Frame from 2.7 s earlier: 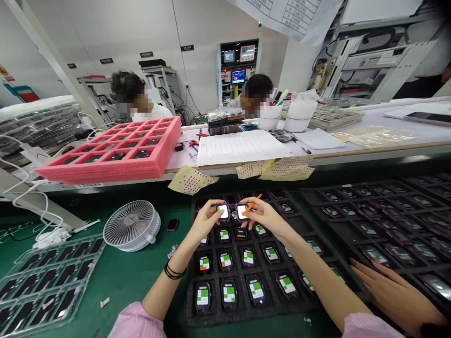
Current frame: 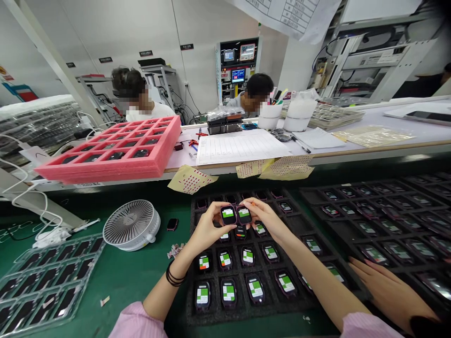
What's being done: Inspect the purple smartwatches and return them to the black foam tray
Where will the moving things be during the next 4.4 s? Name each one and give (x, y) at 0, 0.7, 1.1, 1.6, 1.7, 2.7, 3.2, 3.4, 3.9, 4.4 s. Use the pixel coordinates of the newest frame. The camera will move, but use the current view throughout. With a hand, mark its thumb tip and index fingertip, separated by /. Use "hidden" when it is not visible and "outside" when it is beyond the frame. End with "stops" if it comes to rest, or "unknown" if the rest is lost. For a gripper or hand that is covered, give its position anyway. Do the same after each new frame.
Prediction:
purple smartwatch: (228, 215) (230, 221) (231, 225) (233, 228) (234, 227) (228, 222) (227, 222) (228, 223) (228, 222) (230, 219)
purple smartwatch: (244, 214) (237, 219) (239, 223) (240, 224) (241, 224) (235, 221) (234, 220) (235, 221) (235, 220) (237, 217)
orange stick tool: hidden (247, 212) (248, 216) (247, 218) (247, 219) (287, 230) (284, 230) (285, 236) (282, 235) (268, 216)
left hand: (236, 225)/(230, 207) (235, 228)/(237, 212) (238, 232)/(241, 213) (241, 234)/(244, 216) (242, 235)/(244, 217) (235, 230)/(235, 209) (232, 228)/(233, 208) stops
right hand: (243, 203)/(240, 207) (236, 222)/(231, 209) (239, 228)/(232, 214) (237, 235)/(229, 214) (237, 236)/(230, 215) (274, 222)/(252, 228) (269, 222)/(249, 230) (268, 225)/(248, 232) (266, 225)/(246, 233) (253, 214)/(248, 217)

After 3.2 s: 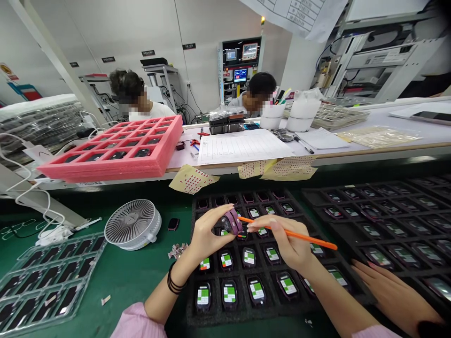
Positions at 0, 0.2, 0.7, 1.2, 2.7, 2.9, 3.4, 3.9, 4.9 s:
purple smartwatch: (229, 223) (231, 223) (230, 223) (233, 220) (216, 207) (202, 214) (203, 218) (202, 222) (202, 222)
purple smartwatch: (236, 221) (236, 222) (236, 221) (239, 218) (240, 212) (232, 211) (220, 219) hidden hidden
purple smartwatch: hidden hidden hidden hidden hidden hidden (236, 218) (237, 215) (235, 205)
orange stick tool: (288, 232) (288, 238) (285, 237) (271, 217) (259, 211) (245, 205) (242, 203) (258, 200) (254, 201)
left hand: (234, 229)/(235, 209) (234, 230)/(237, 208) (232, 229)/(237, 208) (233, 228)/(236, 209) (221, 217)/(215, 198) (205, 221)/(206, 207) (210, 217)/(209, 211) (240, 222)/(235, 213) (243, 215)/(233, 200)
right hand: (272, 224)/(251, 231) (271, 227)/(251, 234) (269, 227)/(248, 235) (256, 216)/(250, 218) (244, 212)/(257, 220) (229, 210)/(241, 213) (233, 209)/(237, 211) (252, 207)/(249, 205) (253, 203)/(249, 204)

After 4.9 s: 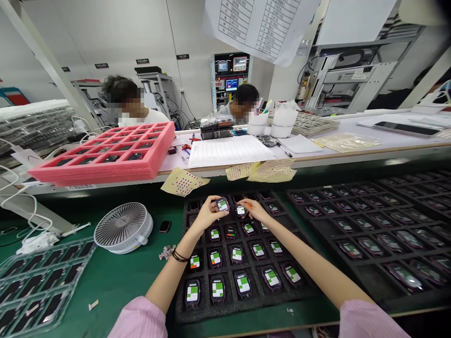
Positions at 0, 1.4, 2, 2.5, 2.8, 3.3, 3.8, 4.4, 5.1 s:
purple smartwatch: (240, 209) (239, 210) (237, 208) (240, 206) (238, 206) (239, 196) (238, 203) stops
orange stick tool: (241, 202) hidden hidden hidden (248, 205) (249, 195) (248, 200) stops
left hand: (230, 214)/(221, 200) (227, 214)/(221, 199) (225, 213)/(219, 198) (224, 212)/(218, 198) (225, 213)/(218, 197) (219, 202)/(218, 195) (215, 200)/(219, 198) (220, 205)/(219, 199) (216, 201)/(220, 198)
right hand: (240, 203)/(237, 205) (232, 217)/(232, 206) (236, 209)/(235, 205) (236, 210)/(237, 203) (233, 214)/(232, 198) (238, 198)/(234, 186) (238, 197)/(231, 192) (236, 201)/(228, 192) (237, 201)/(230, 192)

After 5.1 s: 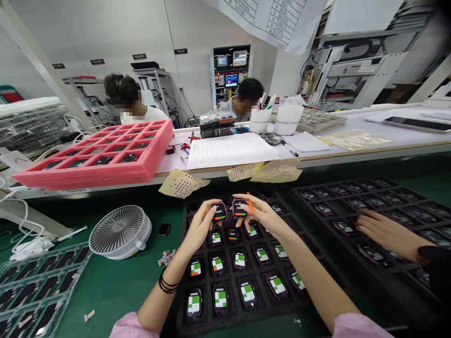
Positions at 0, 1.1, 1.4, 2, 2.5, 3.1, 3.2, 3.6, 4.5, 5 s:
purple smartwatch: (219, 212) (212, 206) (214, 206) (214, 211) (215, 206) (215, 212) (216, 210) (216, 213) (214, 213) (217, 208)
left hand: (217, 207)/(221, 202) (219, 210)/(215, 196) (215, 206)/(216, 195) (211, 204)/(217, 200) (220, 212)/(216, 195) (215, 205)/(219, 203) (216, 206)/(219, 200) stops

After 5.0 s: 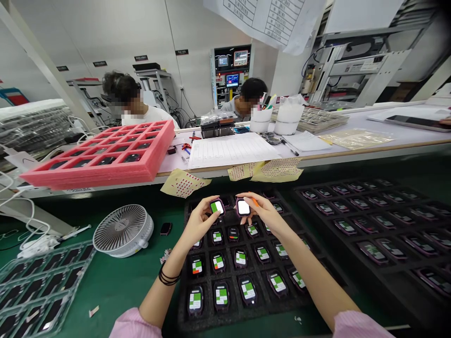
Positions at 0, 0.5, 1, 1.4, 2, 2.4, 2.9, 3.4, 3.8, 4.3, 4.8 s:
left hand: (221, 210)/(220, 198) (219, 207)/(219, 200) (222, 211)/(219, 201) (217, 204)/(218, 206) (226, 218)/(222, 202) (224, 216)/(219, 200) (224, 216)/(220, 201) (222, 213)/(219, 200) stops
right hand: (244, 199)/(235, 197) (237, 212)/(230, 198) (241, 201)/(234, 199) (237, 214)/(231, 200) (240, 201)/(237, 200) (237, 215)/(234, 199) (241, 200)/(236, 202) (241, 210)/(233, 196) (239, 213)/(233, 196) (241, 204)/(233, 197) (244, 199)/(238, 198)

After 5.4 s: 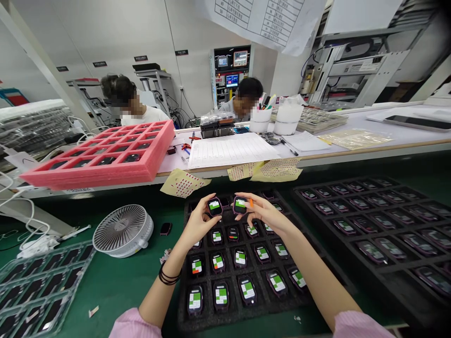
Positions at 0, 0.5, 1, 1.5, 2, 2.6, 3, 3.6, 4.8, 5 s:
purple smartwatch: (214, 207) (220, 222) (225, 217) (227, 222) (230, 222) (224, 217) (224, 218) (226, 219) (222, 212) (214, 206)
purple smartwatch: (240, 205) (228, 222) (232, 216) (236, 219) (237, 220) (230, 214) (230, 216) (231, 217) (229, 211) (221, 204)
orange stick tool: (252, 203) (236, 213) (241, 210) (245, 215) (244, 215) (272, 200) (272, 213) (272, 213) (277, 215) (257, 212)
left hand: (222, 216)/(216, 195) (228, 224)/(231, 211) (227, 221)/(231, 208) (228, 223)/(235, 209) (228, 225)/(237, 210) (226, 225)/(229, 205) (227, 227)/(230, 205) (230, 227)/(232, 207) (231, 222)/(227, 203) (217, 205)/(223, 205)
right hand: (242, 204)/(234, 195) (229, 214)/(223, 204) (232, 216)/(224, 202) (240, 222)/(227, 215) (235, 230)/(226, 215) (265, 195)/(247, 194) (270, 205)/(250, 214) (265, 206)/(247, 216) (267, 208)/(249, 204) (247, 211)/(236, 204)

